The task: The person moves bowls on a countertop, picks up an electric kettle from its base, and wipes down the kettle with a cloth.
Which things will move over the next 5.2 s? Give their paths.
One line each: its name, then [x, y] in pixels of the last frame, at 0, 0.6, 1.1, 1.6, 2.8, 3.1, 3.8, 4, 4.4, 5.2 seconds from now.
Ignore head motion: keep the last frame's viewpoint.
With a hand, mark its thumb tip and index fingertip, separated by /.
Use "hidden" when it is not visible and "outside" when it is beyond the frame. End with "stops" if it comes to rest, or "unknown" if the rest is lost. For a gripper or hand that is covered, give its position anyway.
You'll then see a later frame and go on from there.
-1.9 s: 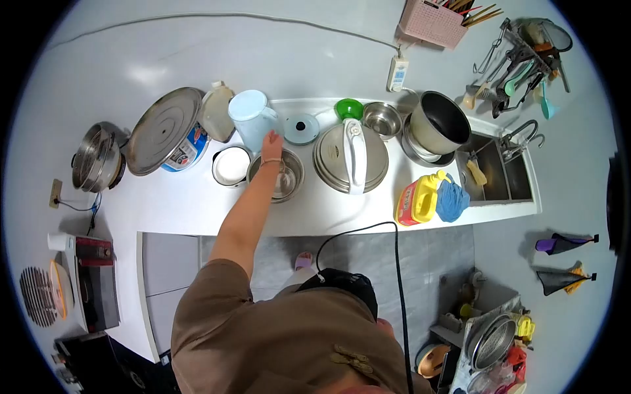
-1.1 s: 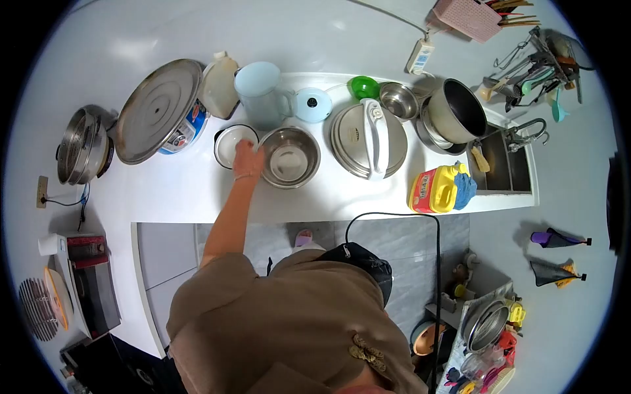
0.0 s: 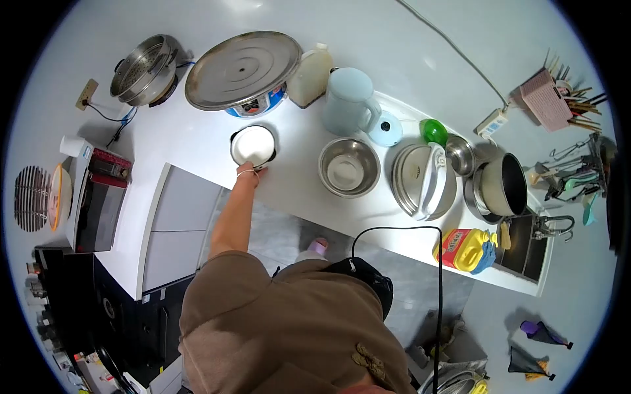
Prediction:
white bowl with dark rim: [253, 146] [211, 133] stops
stainless steel bowl: [349, 167] [349, 167] [338, 166] [271, 138] stops
round light blue kettle base: [385, 128] [385, 128] [385, 128] [385, 128] [385, 128] [383, 133] [382, 137] [381, 136] [377, 143] [359, 159]
left hand: [253, 162]/[254, 159] [277, 152]/[278, 160] [322, 174]/[321, 169] [262, 155]/[264, 154] [369, 150]/[378, 139] [366, 152]/[372, 148] [375, 154]/[381, 141] [379, 154]/[379, 130] [376, 163]/[374, 138] [376, 122]/[364, 114]

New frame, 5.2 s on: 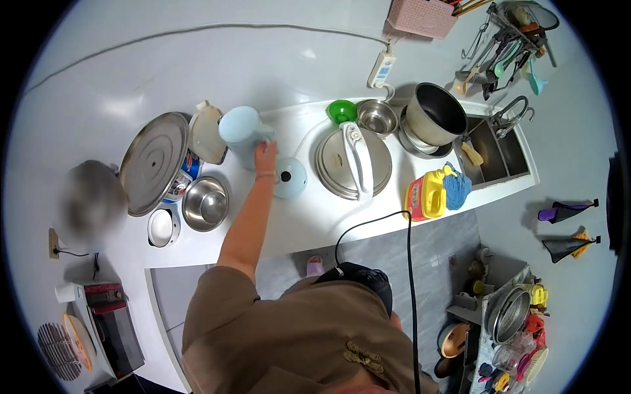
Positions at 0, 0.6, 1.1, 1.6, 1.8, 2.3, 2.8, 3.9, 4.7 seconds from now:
light blue electric kettle: [246, 136] [236, 143] [249, 123] [501, 210] [524, 239] [538, 288] [532, 343] [534, 352] [529, 357]
dark gray and pink cloth: [485, 371] [485, 371] [485, 371] [485, 371] [485, 371] [485, 371] [485, 371] [486, 370] [510, 374]
left hand: [276, 142]/[266, 140] [241, 139]/[254, 147] [226, 170]/[251, 182] [517, 263]/[491, 277] [534, 264]/[511, 275] [550, 286]/[534, 289] [543, 339]/[531, 339] [542, 359]/[532, 361] [529, 378]/[519, 381]
right hand: [383, 313]/[383, 312] [377, 326]/[380, 323] [391, 314]/[391, 309] [423, 334]/[421, 331] [449, 336]/[448, 332] [465, 349]/[464, 346] [447, 380]/[447, 377] [486, 373]/[480, 376] [515, 379]/[515, 375]

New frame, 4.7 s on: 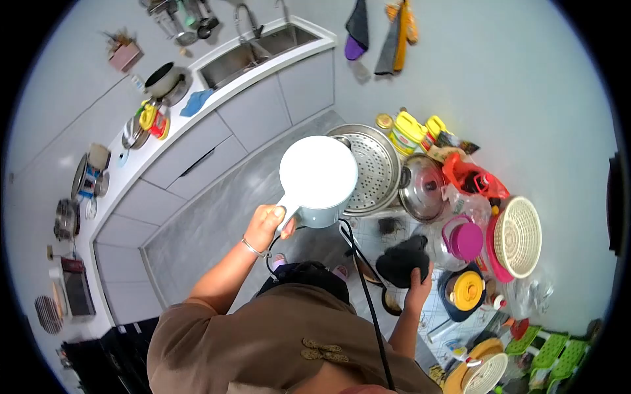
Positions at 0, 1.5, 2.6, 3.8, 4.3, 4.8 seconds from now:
light blue electric kettle: [318, 181] [155, 126] hidden hidden [170, 99] [170, 93]
dark gray and pink cloth: [403, 261] [148, 117] [157, 87] [165, 87] [166, 87] [173, 87]
left hand: [278, 207]/[287, 232] [148, 135]/[158, 147] [159, 100]/[166, 105] [168, 99]/[175, 103] [175, 96]/[174, 103] [176, 99]/[174, 101]
right hand: [417, 268]/[418, 260] [142, 124]/[140, 113] [152, 96]/[150, 87] [161, 96]/[156, 90] [160, 90]/[158, 88] [161, 83]/[164, 81]

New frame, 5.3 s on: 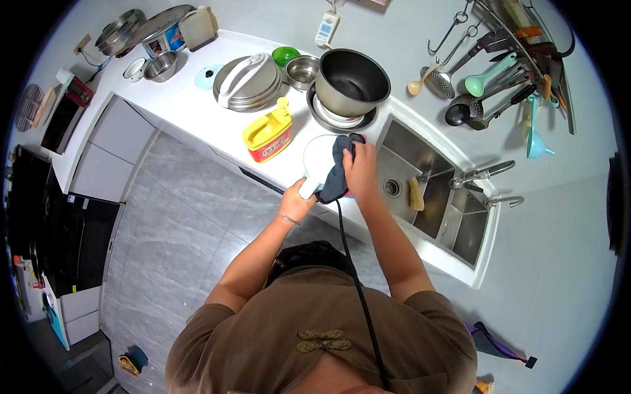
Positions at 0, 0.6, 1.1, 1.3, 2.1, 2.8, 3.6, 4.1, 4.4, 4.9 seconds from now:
dark gray and pink cloth: [340, 169] [341, 164] [364, 143] [389, 149] [340, 163] [368, 141] [324, 161] [333, 151] [338, 153] [372, 156]
right hand: [347, 151]/[355, 142] [334, 141]/[342, 133] [376, 119]/[381, 122] [400, 125]/[398, 123] [327, 160]/[332, 149] [363, 113]/[365, 114] [305, 197]/[303, 185] [292, 152]/[291, 142] [304, 124]/[313, 119] [365, 128]/[375, 129]

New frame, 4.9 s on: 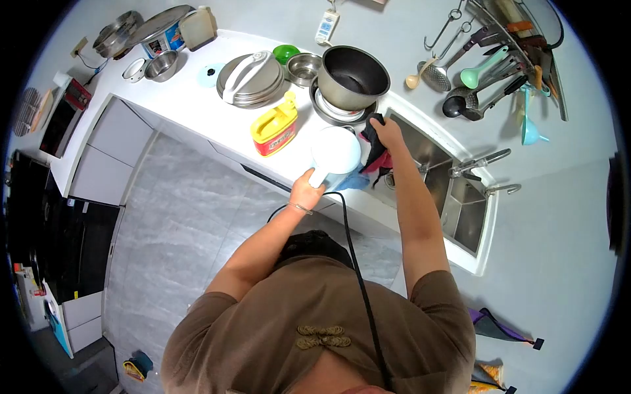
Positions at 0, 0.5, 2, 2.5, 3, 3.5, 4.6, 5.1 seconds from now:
dark gray and pink cloth: [376, 146] [349, 141] [350, 154] [354, 162] [354, 165] [353, 152] [348, 154] [350, 157]
right hand: [369, 119]/[377, 121] [317, 154]/[319, 145] [341, 144]/[348, 134] [346, 172]/[345, 162] [346, 173]/[346, 163] [337, 173]/[331, 166] [333, 129]/[335, 121] [330, 151]/[328, 141]

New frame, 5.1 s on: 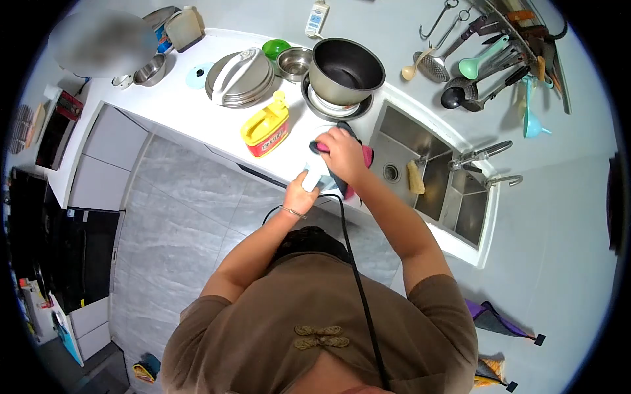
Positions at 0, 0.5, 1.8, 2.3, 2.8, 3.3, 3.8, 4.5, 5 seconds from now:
dark gray and pink cloth: [344, 158] [345, 154] [345, 153] [346, 156] [353, 136] [356, 135] [331, 152] [334, 148] [340, 148]
right hand: [323, 152]/[320, 142] [324, 155]/[322, 145] [321, 136]/[326, 127] [326, 174]/[323, 165] [362, 102]/[360, 101] [385, 107]/[362, 101] [321, 151]/[324, 128] [317, 144]/[316, 134] [337, 140]/[333, 127]

